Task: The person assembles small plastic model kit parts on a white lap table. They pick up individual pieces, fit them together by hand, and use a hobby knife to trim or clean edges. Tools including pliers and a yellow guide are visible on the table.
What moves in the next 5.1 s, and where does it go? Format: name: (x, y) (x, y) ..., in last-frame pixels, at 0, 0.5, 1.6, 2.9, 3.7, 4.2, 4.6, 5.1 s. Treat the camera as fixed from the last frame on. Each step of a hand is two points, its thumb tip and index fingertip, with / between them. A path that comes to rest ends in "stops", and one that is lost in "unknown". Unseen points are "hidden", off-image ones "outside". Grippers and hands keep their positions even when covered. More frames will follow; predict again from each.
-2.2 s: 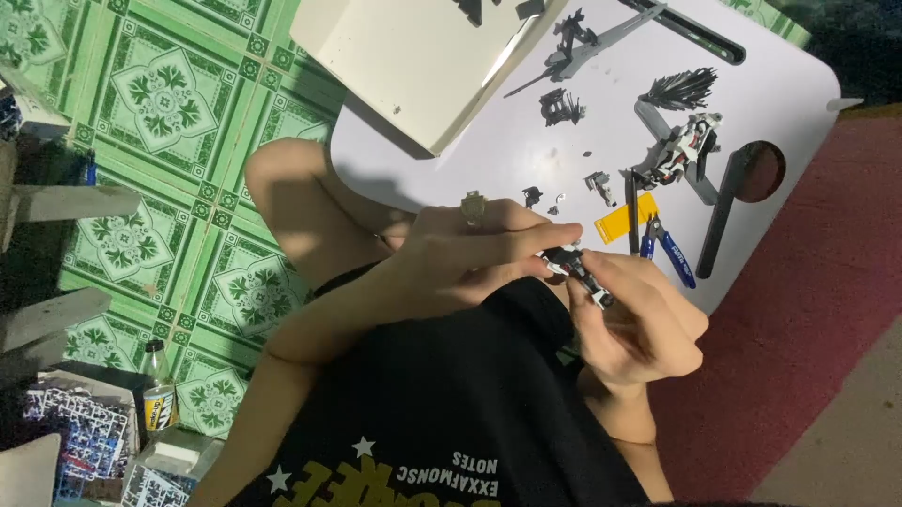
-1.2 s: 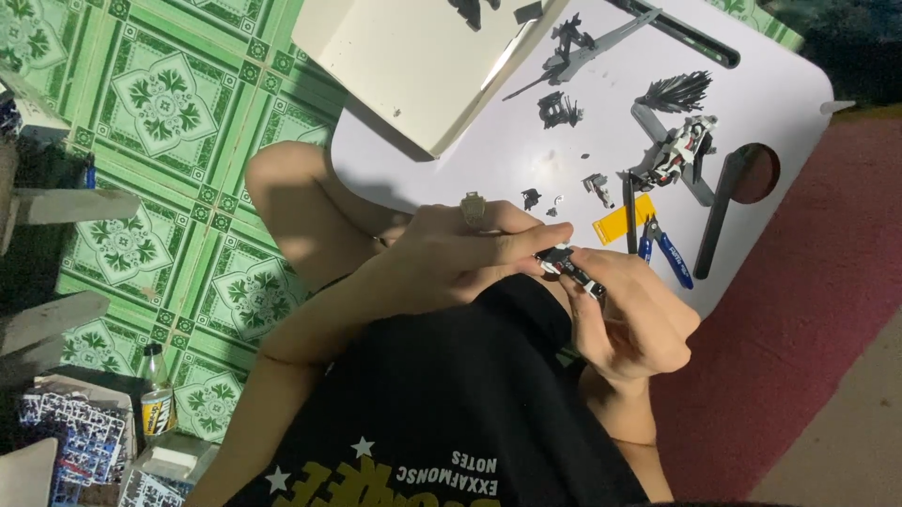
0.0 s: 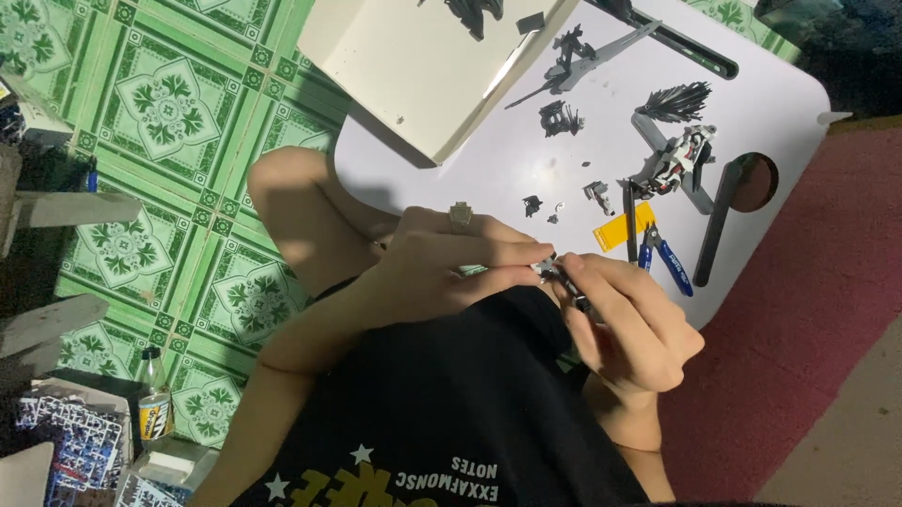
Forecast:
black and white model limb: (564, 280) (561, 274) (523, 221) (489, 201) (494, 185) stops
grey model limb assembly: (598, 196) (598, 196) (598, 196) (598, 196) (598, 196) (597, 193) (578, 207) (553, 230)
left hand: (536, 272)/(547, 253) (527, 260)/(538, 250) (501, 218)/(515, 191) (493, 205)/(490, 174) (467, 210)/(468, 203) (486, 232)/(492, 227) (526, 227)/(541, 218) (551, 243)/(559, 211)
right hand: (566, 303)/(565, 267) (564, 276)/(557, 266) (534, 235)/(530, 216) (547, 250)/(555, 227) (628, 347)/(619, 364) (606, 207)/(612, 197) (597, 220)/(596, 208) (562, 239)/(563, 231)

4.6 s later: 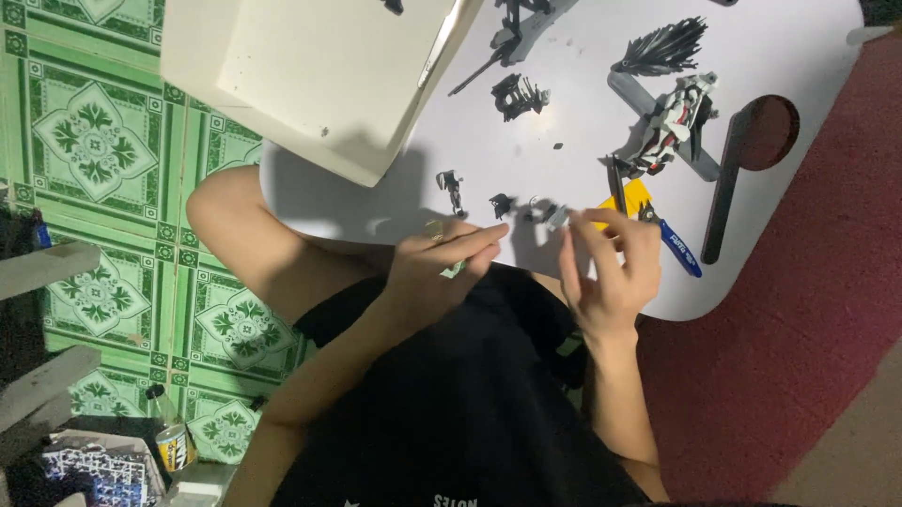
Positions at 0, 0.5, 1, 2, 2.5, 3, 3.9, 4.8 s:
grey model limb assembly: (550, 213) (517, 258) (533, 274) (522, 251) (507, 271) (486, 286) (499, 299) (484, 272)
white and red armor piece: hidden hidden hidden hidden hidden hidden (512, 307) (590, 206)
left hand: (490, 245)/(506, 234) (517, 273)/(519, 237) (529, 291)/(540, 256) (522, 267)/(523, 225) (509, 283)/(519, 251) (476, 296)/(482, 277) (506, 309)/(503, 277) (498, 294)/(490, 256)
right hand: (575, 223)/(571, 211) (531, 262)/(531, 253) (532, 281)/(543, 254) (527, 260)/(540, 258) (514, 273)/(522, 255) (487, 289)/(488, 267) (563, 203)/(565, 186) (597, 211)/(597, 202)

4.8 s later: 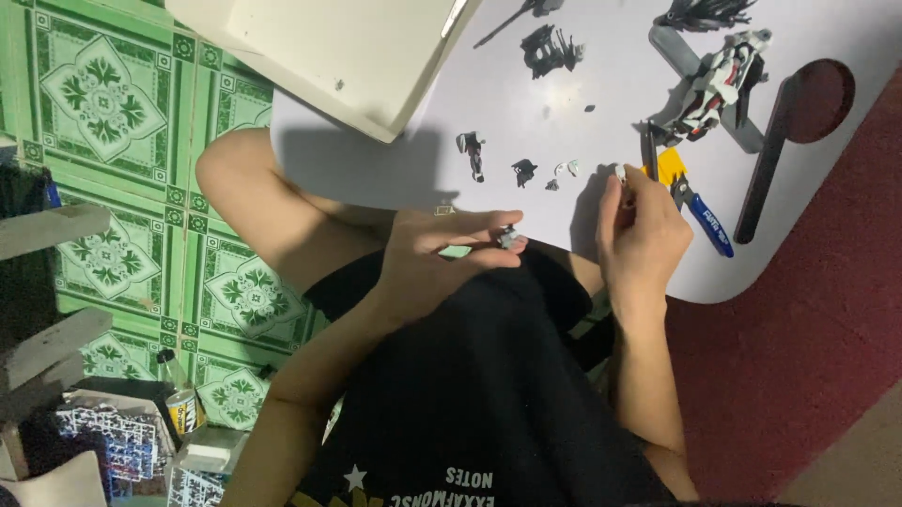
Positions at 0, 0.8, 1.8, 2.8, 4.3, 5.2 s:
grey model limb assembly: (506, 237) (527, 229) (537, 236) (538, 239) (552, 214) (549, 207)
white and red armor piece: (620, 175) (597, 171) stops
left hand: (520, 261)/(513, 220) (535, 241)/(538, 206) (521, 253)/(520, 227) (529, 245)/(533, 228) (534, 217)/(542, 201) (536, 208)/(531, 211)
right hand: (627, 180)/(627, 171) (539, 229)/(536, 226) (552, 233)/(539, 245) (550, 237)/(542, 261) (554, 218)/(539, 231) (560, 209)/(548, 222)

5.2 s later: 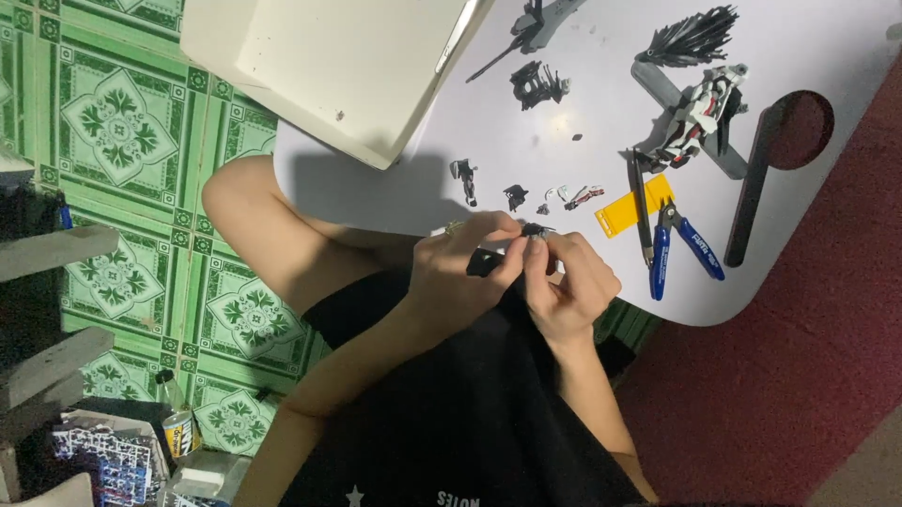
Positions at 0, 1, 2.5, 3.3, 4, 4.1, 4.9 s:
grey model limb assembly: (533, 231) (568, 223) (533, 271) (516, 269) (509, 342) (502, 351) (550, 326)
left hand: (520, 232)/(515, 235) (515, 174)/(522, 169) (524, 287)/(528, 266) (499, 273)/(513, 249) (501, 347)/(500, 340) (491, 351)/(487, 344) (503, 310)/(497, 299)
right hand: (543, 234)/(532, 246) (578, 230)/(571, 233) (552, 268)/(536, 261) (527, 278)/(528, 276) (519, 332)/(513, 348) (510, 341)/(505, 358) (556, 314)/(544, 340)

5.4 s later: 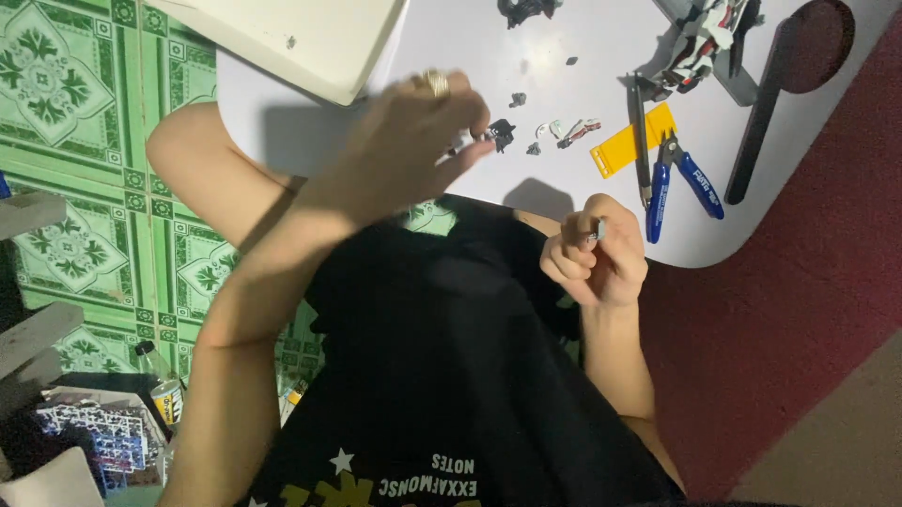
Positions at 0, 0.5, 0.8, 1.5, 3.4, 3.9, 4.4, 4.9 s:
grey model limb assembly: (598, 231) (558, 175) (553, 176) (523, 247) hidden hidden hidden hidden
small black armor plate: (486, 134) (493, 109) hidden hidden (485, 96) stops
left hand: (493, 146)/(472, 128) (483, 93)/(470, 94) (499, 116)/(499, 115) (495, 249)/(516, 234) (283, 431)/(392, 459) (206, 455)/(249, 483) (491, 237)/(488, 215) (547, 190)/(553, 154)
right hand: (599, 226)/(587, 249) (561, 175)/(556, 192) (559, 182)/(555, 188) (540, 245)/(541, 243) unknown

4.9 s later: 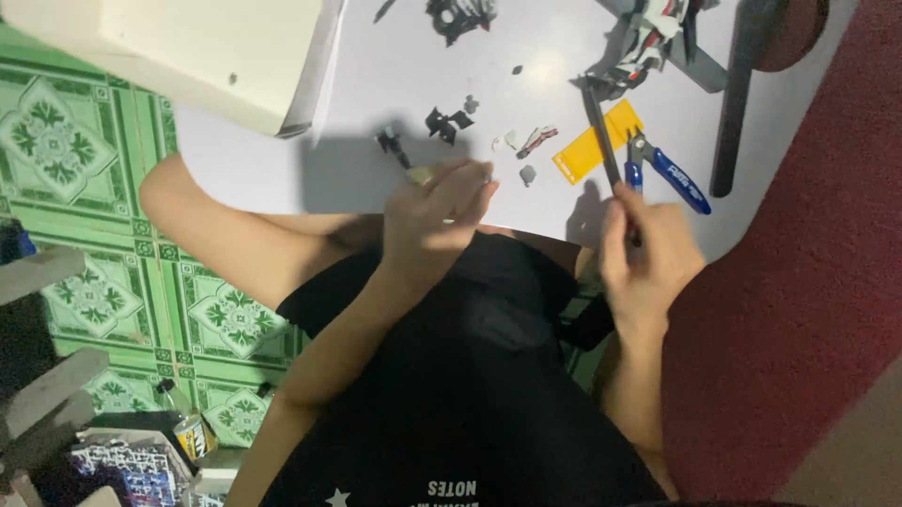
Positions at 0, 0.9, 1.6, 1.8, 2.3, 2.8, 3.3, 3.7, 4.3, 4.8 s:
grey model limb assembly: hidden hidden (459, 265) (442, 242) hidden hidden hidden hidden hidden hidden
black hobby knife: (606, 152) (579, 163) (600, 332) (613, 310) (595, 261) (588, 258) (587, 258) (542, 330) (529, 358) (572, 316)
small grey joint piece: (469, 104) (469, 104) (469, 104) (469, 104) (469, 104) (469, 104) (484, 118) (449, 251) (435, 309) (472, 264)
left hand: (499, 208)/(494, 171) (416, 232)/(403, 220) (464, 268)/(457, 249) (455, 242)/(444, 221) (427, 204)/(417, 203) (491, 187)/(468, 133) (482, 134)/(480, 123) (446, 254)/(445, 233) (435, 322)/(420, 303) (467, 283)/(460, 258)
right hand: (614, 202)/(611, 186) (611, 179)/(621, 175) (598, 295)/(581, 264) (602, 268)/(595, 230) (586, 215)/(581, 187) (583, 217)/(578, 188) (577, 215)/(577, 191) (539, 320)/(535, 286) (513, 333)/(515, 307) (564, 292)/(556, 268)

